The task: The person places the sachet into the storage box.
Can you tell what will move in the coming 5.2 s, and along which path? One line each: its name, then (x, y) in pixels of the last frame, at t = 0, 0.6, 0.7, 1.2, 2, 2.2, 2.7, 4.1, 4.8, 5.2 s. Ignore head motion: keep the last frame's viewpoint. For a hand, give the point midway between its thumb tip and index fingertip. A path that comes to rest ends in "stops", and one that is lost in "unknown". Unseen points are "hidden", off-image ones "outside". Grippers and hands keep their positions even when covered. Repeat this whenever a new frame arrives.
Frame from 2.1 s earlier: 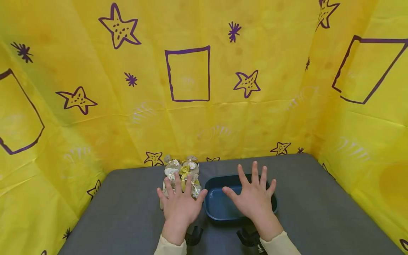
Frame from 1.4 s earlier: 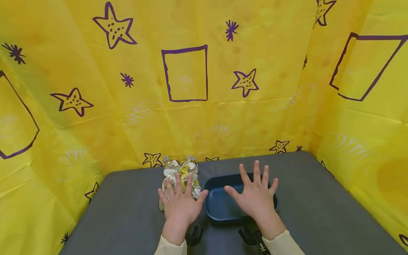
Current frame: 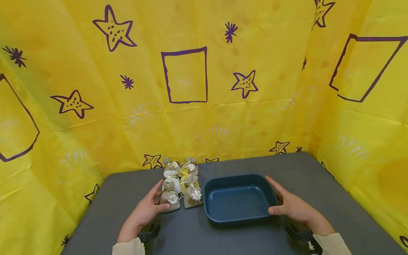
beige burlap sachet with white flower: (170, 200) (170, 201) (170, 201) (170, 202) (168, 203) (168, 200) (165, 192) (235, 183) (243, 188) (253, 186)
left hand: (163, 194) (164, 197) (164, 198) (165, 200) (163, 201) (162, 199) (159, 193) (232, 183) (237, 188) (248, 186)

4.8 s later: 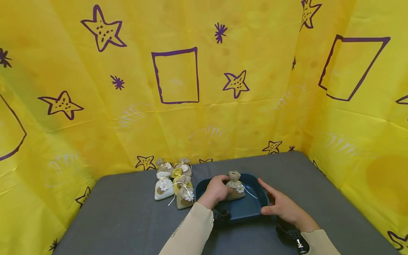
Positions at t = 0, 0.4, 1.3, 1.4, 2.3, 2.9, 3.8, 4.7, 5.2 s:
beige burlap sachet with white flower: (235, 188) (245, 186) stops
left hand: (230, 187) (240, 186) (224, 184) (214, 184) (176, 194) (178, 197) (182, 202) (181, 207) (179, 205)

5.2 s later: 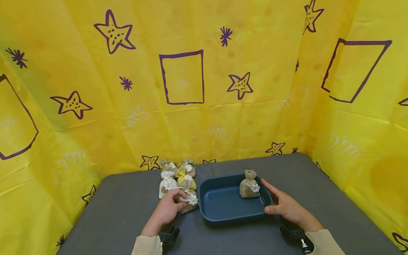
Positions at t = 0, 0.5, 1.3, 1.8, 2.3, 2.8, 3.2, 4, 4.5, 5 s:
beige burlap sachet with white flower: (189, 199) (188, 198) (187, 190) (195, 185) (210, 180) (224, 182) (231, 185) stops
left hand: (183, 204) (182, 199) (179, 190) (188, 185) (204, 182) (219, 184) (226, 187) (227, 190) (229, 190) (213, 190)

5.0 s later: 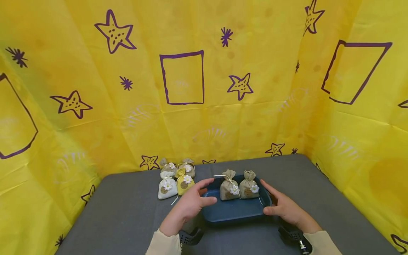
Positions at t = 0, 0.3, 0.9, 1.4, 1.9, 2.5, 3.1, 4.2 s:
left hand: (213, 191) (193, 187) (156, 182) (158, 184) (163, 189) (165, 192) (164, 193) (158, 189)

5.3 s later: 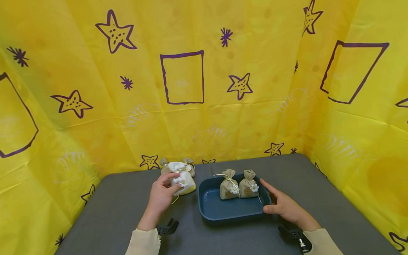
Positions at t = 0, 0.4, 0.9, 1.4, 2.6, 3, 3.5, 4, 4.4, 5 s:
white sachet with flower: (182, 179) (194, 182) (205, 183) (210, 185) (210, 190) stops
yellow sachet with white flower: (190, 190) (190, 190) (190, 190) (190, 190) (190, 190) (190, 190) (186, 181) (188, 182) stops
left hand: (178, 181) (190, 185) (201, 188) (207, 188) (203, 189) (178, 178) (179, 183) (183, 187) stops

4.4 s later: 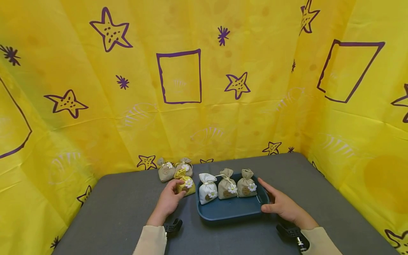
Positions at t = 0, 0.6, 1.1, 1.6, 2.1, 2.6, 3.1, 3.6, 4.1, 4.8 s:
yellow sachet with white flower: (186, 185) (187, 186) (187, 187) (185, 188) (184, 188) (178, 184) (187, 179) (204, 179) (228, 184) (253, 193)
left hand: (182, 190) (183, 190) (182, 191) (180, 190) (178, 189) (172, 185) (180, 179) (197, 183) (221, 186) (247, 197)

